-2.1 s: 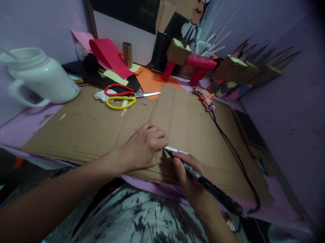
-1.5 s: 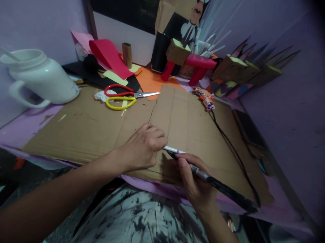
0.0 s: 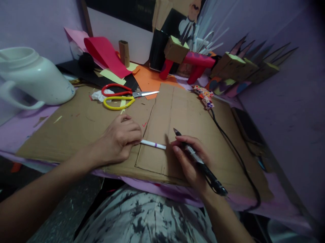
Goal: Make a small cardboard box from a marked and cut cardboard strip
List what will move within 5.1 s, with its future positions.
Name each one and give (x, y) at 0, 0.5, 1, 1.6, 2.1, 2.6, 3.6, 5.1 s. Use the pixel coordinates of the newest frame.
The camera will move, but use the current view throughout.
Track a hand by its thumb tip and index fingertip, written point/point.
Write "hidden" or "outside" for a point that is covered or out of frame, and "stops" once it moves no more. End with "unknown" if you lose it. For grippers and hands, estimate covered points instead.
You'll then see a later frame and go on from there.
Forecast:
black marker pen: (198, 160) (186, 159) (184, 161) (208, 153) (214, 154) (228, 161) (152, 84) (217, 27)
thin white pen with purple band: (153, 144) (153, 144) (152, 144) (153, 144) (152, 142) (123, 103) (131, 73) hidden
left hand: (137, 138)/(139, 145) (136, 138)/(138, 146) (137, 139)/(138, 147) (136, 139)/(137, 146) (139, 138)/(142, 143) (117, 116)/(116, 114) (124, 76)/(126, 81) unknown
right hand: (176, 147)/(177, 139) (169, 148)/(166, 143) (168, 147)/(166, 144) (184, 139)/(188, 134) (192, 137)/(196, 132) (215, 136)/(204, 128) (157, 88)/(153, 75) (218, 15)/(222, 11)

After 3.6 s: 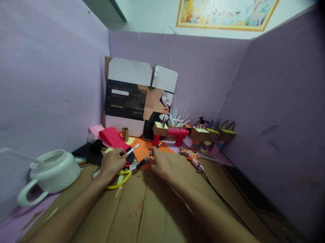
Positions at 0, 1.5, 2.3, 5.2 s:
black marker pen: (147, 157) (183, 112) (180, 113) (154, 147)
red and yellow scissors: (128, 170) (128, 170) (128, 170) (142, 181)
marked cardboard strip: (162, 199) (162, 199) (162, 199) (162, 209)
right hand: (151, 161)/(147, 150) (182, 112)/(183, 110) (182, 116)/(183, 114) (174, 220)/(171, 215)

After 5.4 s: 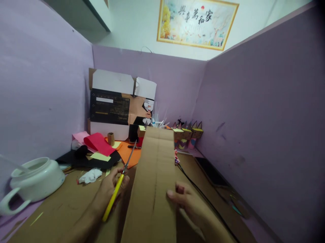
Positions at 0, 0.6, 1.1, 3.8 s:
red and yellow scissors: (122, 175) (137, 157) hidden hidden
marked cardboard strip: (154, 184) (185, 136) (165, 150) (181, 131)
left hand: (131, 177)/(127, 173) (145, 158)/(143, 151) unknown
right hand: (166, 191)/(161, 189) (192, 141)/(189, 139) (173, 152)/(171, 149) (172, 160)/(176, 151)

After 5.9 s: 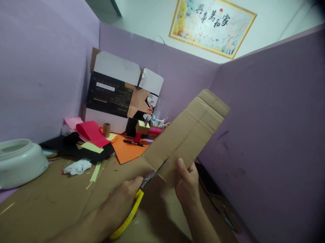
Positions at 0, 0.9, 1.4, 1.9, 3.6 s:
marked cardboard strip: (185, 137) (186, 140) (182, 142) (182, 142) (178, 148)
left hand: (136, 200)/(144, 195) (132, 203)/(141, 194) (134, 195)/(141, 189) (129, 205)/(139, 194) (133, 200)/(138, 202)

